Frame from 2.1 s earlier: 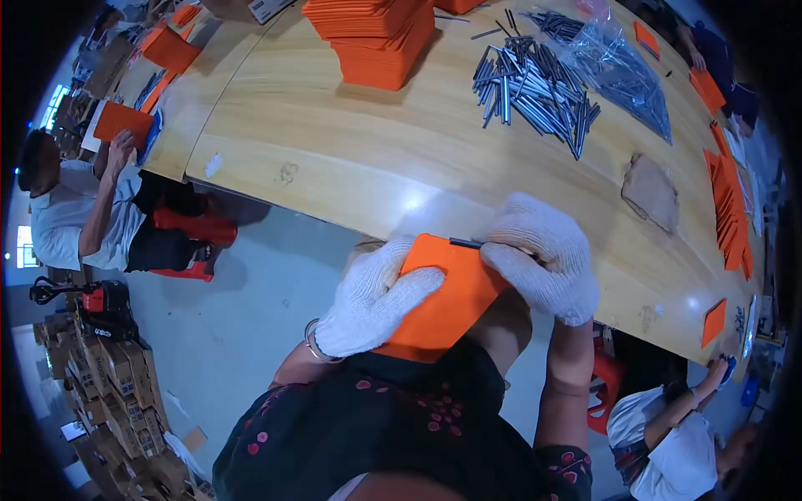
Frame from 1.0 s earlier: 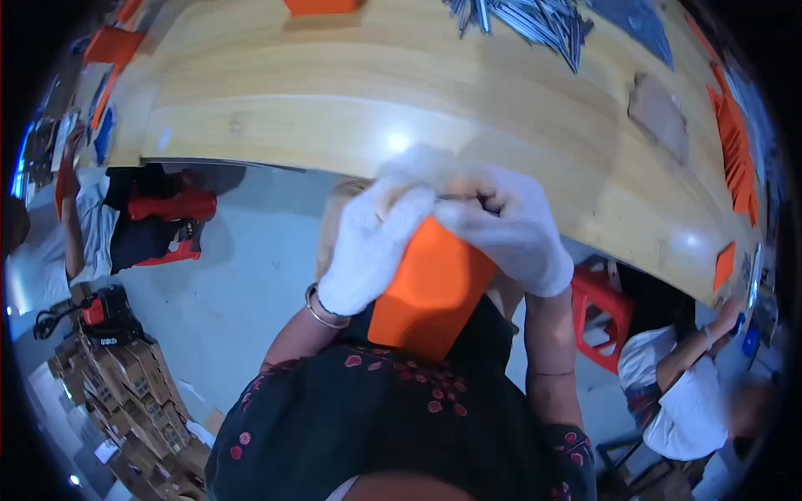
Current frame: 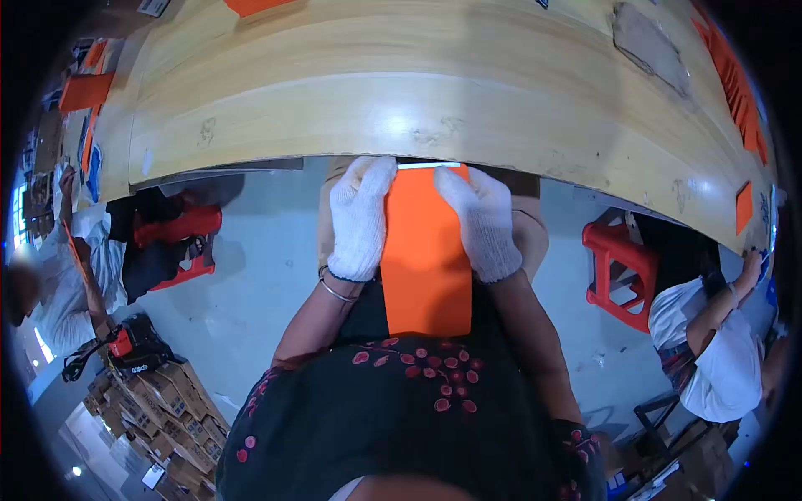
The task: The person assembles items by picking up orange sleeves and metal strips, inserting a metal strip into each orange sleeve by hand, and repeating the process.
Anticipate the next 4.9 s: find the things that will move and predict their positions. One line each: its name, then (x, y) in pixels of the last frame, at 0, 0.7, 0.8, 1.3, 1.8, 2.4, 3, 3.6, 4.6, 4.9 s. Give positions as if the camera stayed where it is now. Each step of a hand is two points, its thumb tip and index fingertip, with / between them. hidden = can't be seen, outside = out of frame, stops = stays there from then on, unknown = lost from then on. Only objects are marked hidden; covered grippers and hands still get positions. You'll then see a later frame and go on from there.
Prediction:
orange sleeve: (427, 250) (423, 247) (422, 245) (433, 222) (736, 157) (726, 159) (720, 164) stops
metal strip: (429, 165) (432, 164) (432, 163) (428, 126) hidden hidden hidden hidden hidden hidden
left hand: (388, 167)/(396, 165) (389, 187)/(400, 186) (389, 185)/(401, 184) (369, 160)/(381, 142) unknown
right hand: (447, 183)/(438, 194) (465, 181)/(450, 191) (464, 179)/(450, 190) (469, 260)/(436, 230) (719, 178)/(735, 190) (712, 180)/(720, 186) unknown

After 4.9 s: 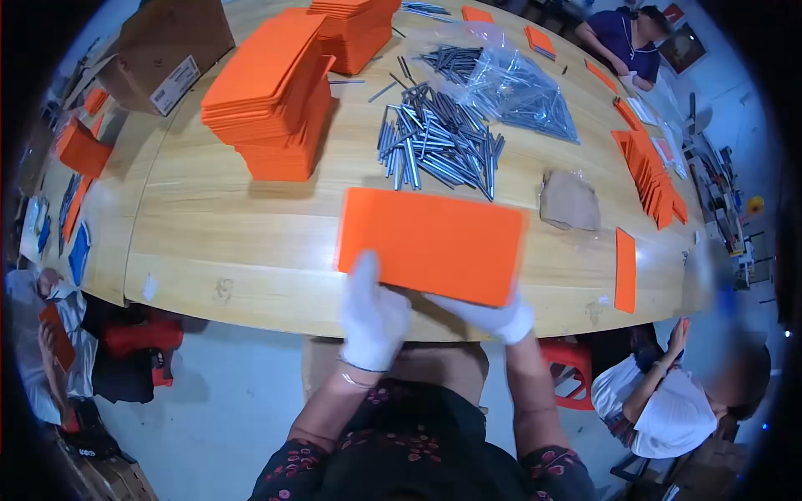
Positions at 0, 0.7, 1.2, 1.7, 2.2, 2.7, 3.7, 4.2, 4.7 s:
orange sleeve: (431, 245) (385, 291) (387, 292) (388, 292) (389, 295) (390, 296) (416, 372) (420, 374) (420, 379)
metal strip: hidden hidden (476, 131) (475, 183) (469, 221) (457, 228) (437, 327) (438, 328) (424, 335)
left hand: (407, 280)/(398, 255) (358, 271)/(364, 259) (362, 271)/(368, 259) (364, 268)/(369, 258) (368, 268)/(369, 254) (369, 270)/(368, 255) (417, 352)/(414, 348) (423, 354)/(417, 348) (423, 360)/(418, 349)
right hand: (456, 264)/(462, 246) (465, 150)/(468, 143) (472, 145)/(471, 133) (469, 187)/(469, 168) (466, 229)/(465, 208) (461, 237)/(453, 216) (449, 334)/(442, 325) (448, 331)/(449, 326) (431, 337)/(432, 333)

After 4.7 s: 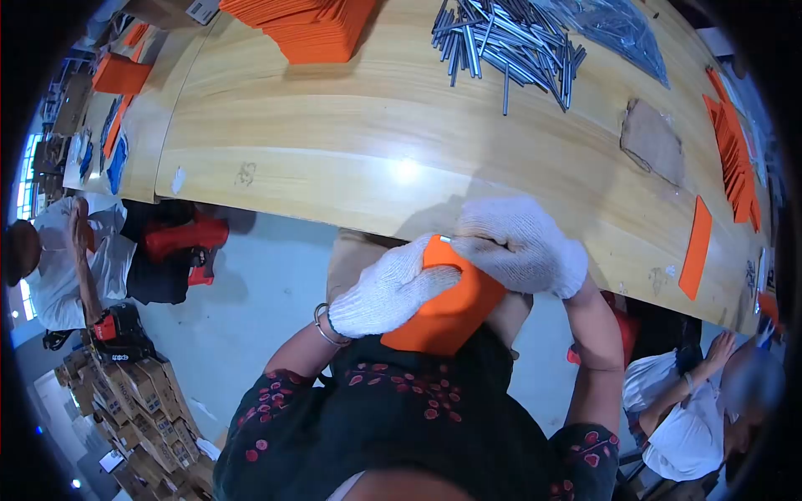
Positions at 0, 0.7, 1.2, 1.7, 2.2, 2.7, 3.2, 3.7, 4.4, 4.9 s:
orange sleeve: (444, 298) (416, 309) (415, 314) (422, 313) (425, 314) (421, 305) (425, 309) (612, 270) (709, 239) (707, 251)
metal strip: (456, 242) (431, 251) (429, 252) (435, 251) (440, 252) (438, 249) (430, 245) (639, 207) hidden hidden
left hand: (450, 274)/(449, 261) (388, 245)/(397, 246) (395, 247)/(399, 251) (403, 246)/(404, 255) (403, 247)/(411, 252) (403, 261)/(406, 272) (393, 264)/(400, 257) (593, 218)/(606, 196) outside outside
right hand: (464, 245)/(467, 241) (463, 283)/(474, 285) (445, 283)/(443, 299) (453, 273)/(450, 294) (460, 271)/(457, 291) (467, 267)/(461, 292) (451, 307)/(440, 287) (590, 307)/(597, 271) (696, 241)/(708, 259) (705, 244)/(725, 242)

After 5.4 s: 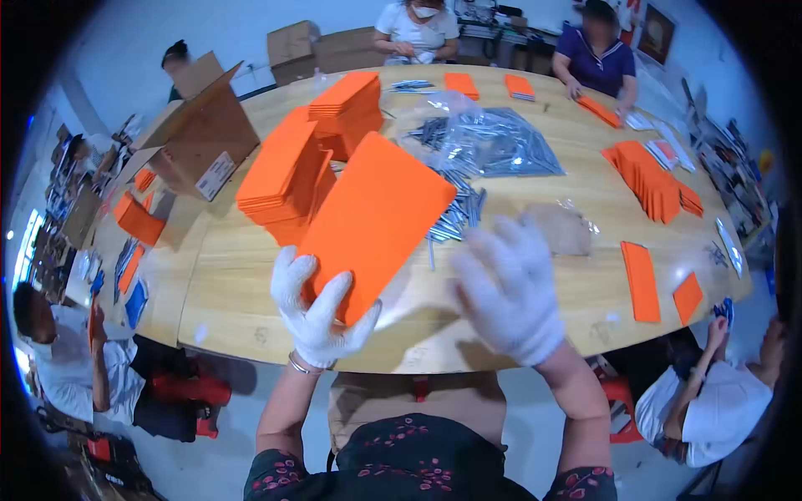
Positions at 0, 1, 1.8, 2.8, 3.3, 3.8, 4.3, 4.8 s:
orange sleeve: (372, 223) (586, 203) (581, 205) (386, 334) (394, 329) stops
left hand: (369, 300)/(347, 275) (390, 335)/(387, 318) (385, 333)/(382, 316) (367, 323)/(370, 311) (380, 316)/(382, 304) stops
right hand: (467, 276)/(462, 254) (575, 215)/(579, 225) (569, 218)/(574, 214) (436, 261)/(444, 257) (440, 271)/(434, 261) stops

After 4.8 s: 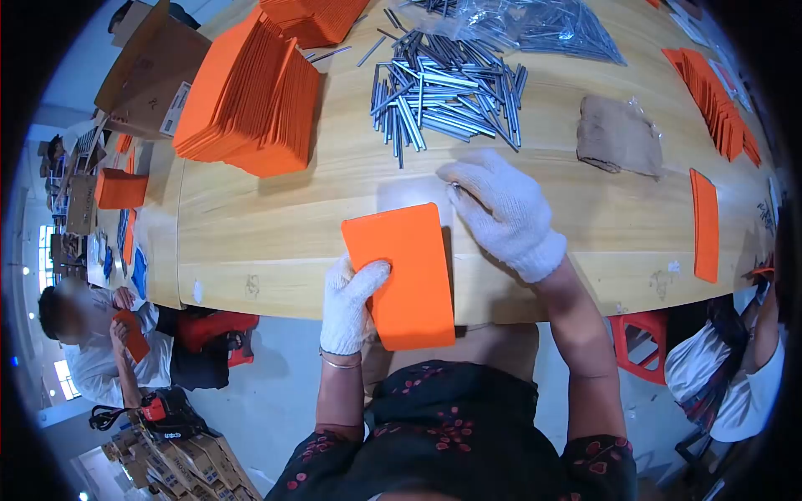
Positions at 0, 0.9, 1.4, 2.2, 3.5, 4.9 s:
orange sleeve: (402, 276) (416, 325) (411, 326) (361, 343) (373, 342) (417, 384)
metal strip: (454, 185) (433, 222) (421, 243) (400, 262) (403, 261) (410, 333)
left hand: (382, 270)/(382, 248) (397, 328)/(406, 303) (395, 329)/(396, 310) (347, 344)/(344, 329) (358, 343)/(354, 326) (402, 358)/(410, 347)
right hand: (462, 189)/(452, 175) (442, 284)/(435, 280) (405, 278)/(390, 268) (406, 273)/(386, 259) (410, 269)/(395, 256) (425, 338)/(427, 334)

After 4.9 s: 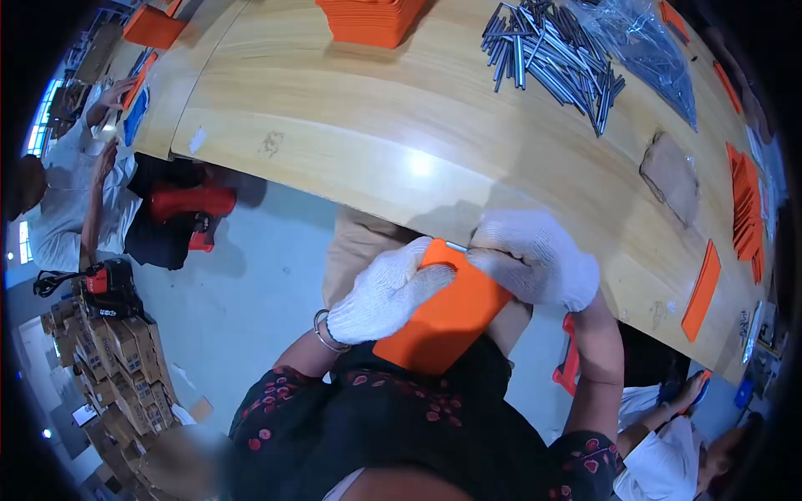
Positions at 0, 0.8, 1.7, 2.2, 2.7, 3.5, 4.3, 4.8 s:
orange sleeve: (444, 309) (428, 318) (435, 327) (443, 320) (446, 324) (460, 321) (719, 284) (717, 281)
metal strip: (461, 248) (435, 248) (457, 256) (461, 254) (470, 255) (486, 246) hidden hidden
left hand: (442, 274)/(447, 265) (433, 268)/(437, 259) (423, 246)/(428, 246) (429, 242)/(434, 242) (434, 262)/(441, 253) (440, 261)/(449, 254) outside outside
right hand: (480, 258)/(484, 255) (448, 262)/(451, 258) (467, 285)/(462, 293) (476, 272)/(467, 283) (496, 274)/(478, 287) (477, 302)/(455, 288) (698, 293)/(710, 309) (703, 290)/(709, 310)

